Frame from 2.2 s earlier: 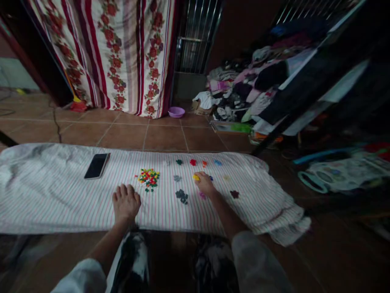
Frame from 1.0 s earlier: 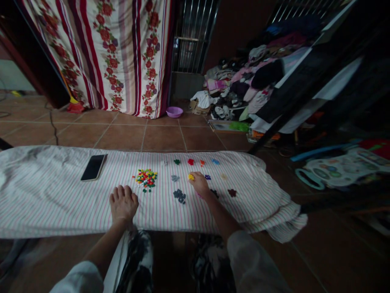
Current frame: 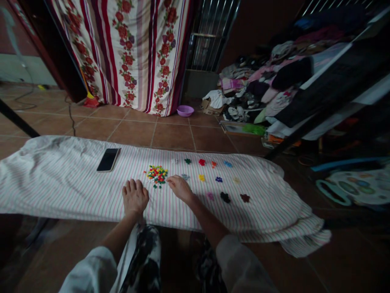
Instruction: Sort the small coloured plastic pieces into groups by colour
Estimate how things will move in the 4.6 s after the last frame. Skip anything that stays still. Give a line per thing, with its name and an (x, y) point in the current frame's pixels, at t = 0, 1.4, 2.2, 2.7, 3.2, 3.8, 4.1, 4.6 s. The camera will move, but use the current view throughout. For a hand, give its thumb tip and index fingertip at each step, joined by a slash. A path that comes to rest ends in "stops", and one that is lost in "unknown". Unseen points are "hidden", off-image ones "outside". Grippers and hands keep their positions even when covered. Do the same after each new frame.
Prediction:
small green plastic piece: hidden hidden hidden hidden hidden (165, 180) (173, 173) (190, 164)
right hand: (171, 182)/(167, 182) (189, 168)/(187, 166) (192, 167)/(188, 166) (172, 176)/(168, 176) (164, 184)/(162, 182) (168, 182)/(164, 180) (176, 175)/(171, 173) (193, 167)/(189, 163)

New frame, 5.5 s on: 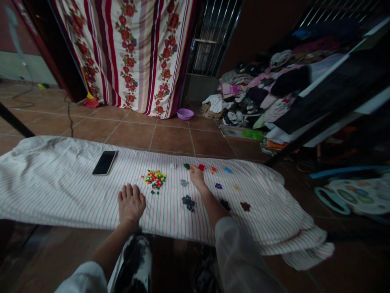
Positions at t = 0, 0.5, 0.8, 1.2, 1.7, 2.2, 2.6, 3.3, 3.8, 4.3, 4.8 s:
small green plastic piece: hidden hidden hidden hidden (163, 183) (181, 172) (190, 169) (190, 169) hidden hidden hidden
right hand: (192, 171)/(188, 166) (192, 172)/(188, 167) (175, 178)/(172, 176) (164, 185)/(163, 183) (166, 184)/(164, 183) (183, 173)/(182, 172) (192, 171)/(190, 170) (193, 170)/(190, 168) (193, 172)/(188, 170) (182, 174)/(177, 173) (168, 179)/(163, 177)

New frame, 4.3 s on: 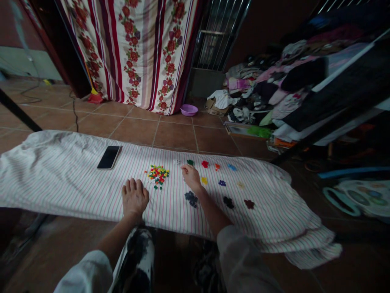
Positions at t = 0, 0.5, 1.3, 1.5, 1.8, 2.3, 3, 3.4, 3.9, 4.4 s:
small green plastic piece: hidden hidden (168, 172) (169, 172) (173, 169) (188, 165) (192, 165) (193, 165) hidden hidden
right hand: (185, 171)/(180, 169) (171, 175)/(167, 173) (170, 174)/(168, 173) (171, 174)/(169, 174) (175, 171)/(172, 170) (190, 168)/(187, 165) (195, 169)/(191, 164) (196, 170)/(191, 165) (191, 170)/(186, 166) (168, 177)/(168, 174)

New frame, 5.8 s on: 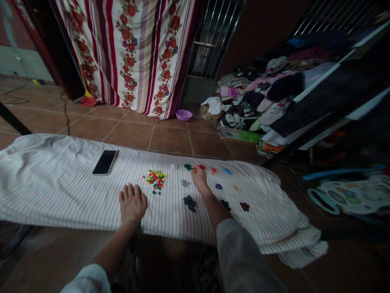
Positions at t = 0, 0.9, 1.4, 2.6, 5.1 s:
left hand: (142, 195)/(137, 186) (142, 195)/(137, 186) (142, 195)/(137, 186) (142, 195)/(137, 186) (153, 200)/(147, 185)
right hand: (194, 171)/(191, 168) (192, 170)/(190, 166) (184, 166)/(187, 163) (190, 166)/(189, 163) unknown

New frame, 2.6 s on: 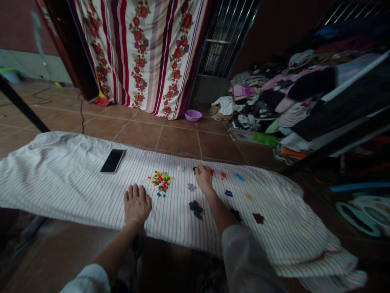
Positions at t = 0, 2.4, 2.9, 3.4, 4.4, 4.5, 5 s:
left hand: (146, 196)/(141, 187) (158, 203)/(152, 187) (157, 196)/(154, 182) (159, 197)/(151, 181) (155, 201)/(153, 185) (155, 201)/(153, 185) (154, 216)/(151, 200)

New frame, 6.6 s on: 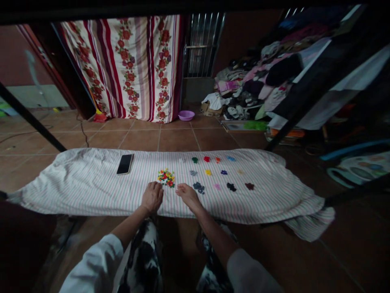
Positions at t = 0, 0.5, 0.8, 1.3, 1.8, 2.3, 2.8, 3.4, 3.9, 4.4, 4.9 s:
left hand: (163, 191)/(164, 190) (161, 186)/(163, 185) (162, 187)/(163, 183) (162, 186)/(161, 180) (161, 186)/(161, 179) (161, 186)/(162, 182) (162, 186)/(164, 183) (159, 185)/(162, 182) (159, 185)/(162, 183) (160, 187)/(162, 189) (163, 190)/(166, 187)
right hand: (177, 191)/(176, 187) (177, 182)/(173, 178) (176, 176)/(173, 172) (175, 172)/(170, 166) (166, 172)/(160, 170) (177, 173)/(173, 170) (173, 174)/(167, 170) (165, 171)/(160, 169) (173, 174)/(169, 171) (175, 179)/(169, 178) (175, 186)/(167, 184)

